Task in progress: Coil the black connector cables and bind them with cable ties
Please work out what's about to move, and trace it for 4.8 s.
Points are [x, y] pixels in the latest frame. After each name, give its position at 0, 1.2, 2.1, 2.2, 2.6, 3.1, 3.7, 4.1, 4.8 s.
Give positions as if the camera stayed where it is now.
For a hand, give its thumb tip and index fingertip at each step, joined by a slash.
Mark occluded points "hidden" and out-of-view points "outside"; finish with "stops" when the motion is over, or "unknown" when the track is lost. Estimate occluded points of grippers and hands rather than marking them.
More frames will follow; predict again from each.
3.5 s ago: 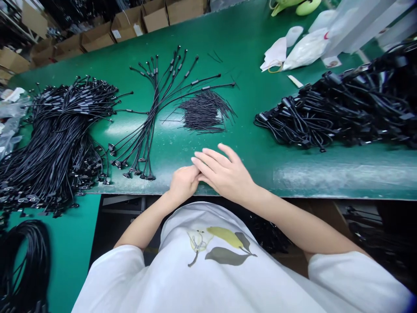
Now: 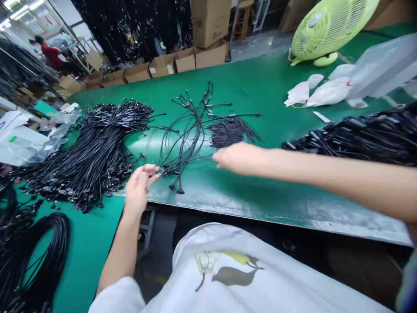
black connector cable: [184, 163] [220, 168] [235, 196] [234, 195] [232, 181] [208, 166] [229, 195] [230, 194] [231, 190]
left hand: [144, 173]/[150, 170] [217, 164]/[223, 179] [234, 185]/[240, 200] [235, 183]/[243, 198] [230, 179]/[233, 190] [206, 166]/[215, 170] [228, 195]/[227, 202] [233, 196]/[229, 202] [232, 193]/[229, 199]
right hand: [209, 158]/[225, 159] [235, 156]/[232, 168] [230, 159]/[228, 164] [232, 157]/[231, 163] [237, 161]/[233, 160] [213, 185]/[206, 182] [229, 199]/[234, 194] [239, 196]/[239, 198] [237, 194]/[237, 197]

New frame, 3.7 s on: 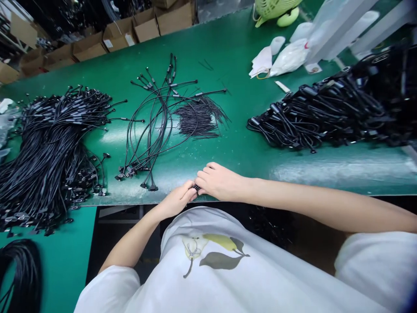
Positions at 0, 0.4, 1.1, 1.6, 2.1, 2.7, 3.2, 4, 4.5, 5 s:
black connector cable: [197, 187] [198, 184] [201, 179] [188, 160] [197, 166] [202, 178] [217, 185] [212, 196] [198, 234] [223, 233]
left hand: [195, 187]/[194, 194] [200, 187]/[198, 193] [201, 183]/[200, 189] [187, 160]/[189, 169] [196, 170]/[201, 170] [197, 184]/[195, 193] [212, 191]/[207, 199] [211, 198]/[217, 195] [198, 225]/[200, 229] [221, 236]/[217, 237]
right hand: [197, 190]/[202, 183] [207, 185]/[208, 186] [206, 182]/[208, 184] [205, 133]/[206, 134] [200, 175]/[199, 177] [200, 197]/[198, 193] [211, 198]/[215, 197] [213, 191]/[213, 201] [200, 235]/[202, 242] [231, 232]/[225, 236]

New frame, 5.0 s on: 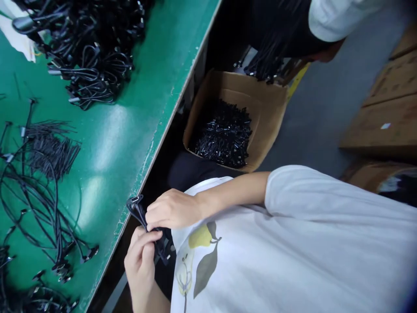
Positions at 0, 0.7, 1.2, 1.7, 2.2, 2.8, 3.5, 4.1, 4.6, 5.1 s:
black connector cable: [150, 228] [129, 224] [124, 219] [104, 195] outside hidden hidden hidden hidden hidden
black connector cable: hidden hidden hidden hidden hidden outside outside [16, 310] [53, 274] [63, 267]
left hand: [148, 236]/[157, 231] [111, 228]/[133, 204] [121, 225]/[116, 208] [114, 215]/[95, 207] [76, 247]/[58, 245] [16, 277]/[20, 274] outside outside outside/[45, 304] [49, 276]/[62, 251]
right hand: [146, 225]/[154, 228] [129, 222]/[138, 217] [111, 217]/[133, 216] [113, 180]/[106, 180] [15, 23]/[26, 21] [30, 206]/[21, 205] outside [6, 174]/[15, 165] [58, 201]/[68, 192] [90, 252]/[108, 233]

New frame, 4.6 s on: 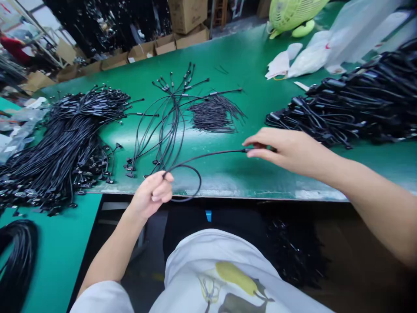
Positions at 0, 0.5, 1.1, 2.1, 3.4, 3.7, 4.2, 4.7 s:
black connector cable: [187, 170] [198, 176] [192, 159] [218, 183] [236, 191] [236, 195] [220, 179] [218, 179]
left hand: [161, 171]/[170, 177] [197, 172]/[201, 167] [169, 162]/[174, 162] [216, 188]/[216, 196] [237, 198]/[236, 206] [234, 192]/[237, 206] [217, 180]/[214, 182] [221, 178]/[217, 190]
right hand: [250, 150]/[246, 150] [233, 195]/[237, 198] [273, 164]/[266, 159] [225, 162]/[218, 169] [227, 154]/[228, 164] [230, 159]/[232, 173] [228, 182]/[223, 174] [225, 181]/[228, 184]

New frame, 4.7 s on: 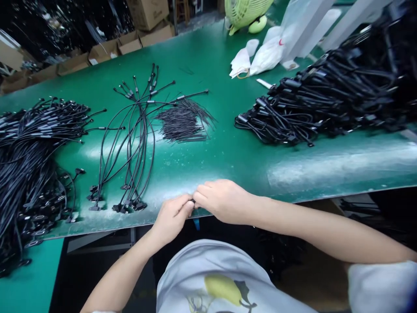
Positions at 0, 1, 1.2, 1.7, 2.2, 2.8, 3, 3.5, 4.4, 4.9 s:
black connector cable: [193, 201] [192, 192] [193, 197] [197, 210] [200, 195] [193, 217] [189, 236] [187, 243] [196, 217] [199, 216]
thin black twist tie: hidden [183, 195] [188, 205] hidden hidden [195, 222] [189, 228] [188, 239] hidden hidden
left hand: [195, 201]/[193, 215] [191, 198]/[196, 185] [189, 206]/[191, 187] [196, 222]/[190, 195] [196, 222]/[191, 190] [192, 232]/[199, 238] [169, 212]/[194, 226] [185, 233]/[195, 218] [197, 225]/[196, 220] [199, 219]/[209, 223]
right hand: [200, 203]/[203, 205] [199, 206]/[196, 206] [195, 214]/[193, 212] [201, 230]/[201, 223] [198, 209]/[200, 213] [201, 218]/[204, 227] [195, 231]/[195, 236] [191, 245]/[204, 256] [196, 203]/[189, 192] [202, 200]/[204, 201]

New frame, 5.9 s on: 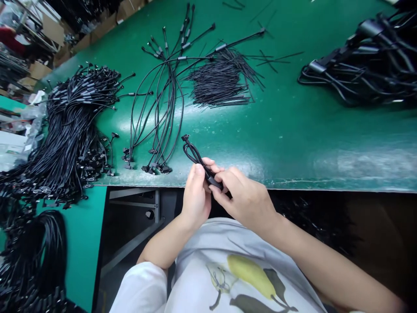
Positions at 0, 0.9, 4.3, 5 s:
black connector cable: [203, 167] [217, 164] hidden hidden
black connector cable: hidden hidden [188, 149] [212, 163]
left hand: [199, 163]/[211, 164] [221, 176]/[221, 182] [174, 198]/[199, 192] [212, 179]/[223, 182]
right hand: [215, 184]/[217, 181] [224, 161]/[213, 150] [242, 93]/[254, 94] [224, 167]/[233, 157]

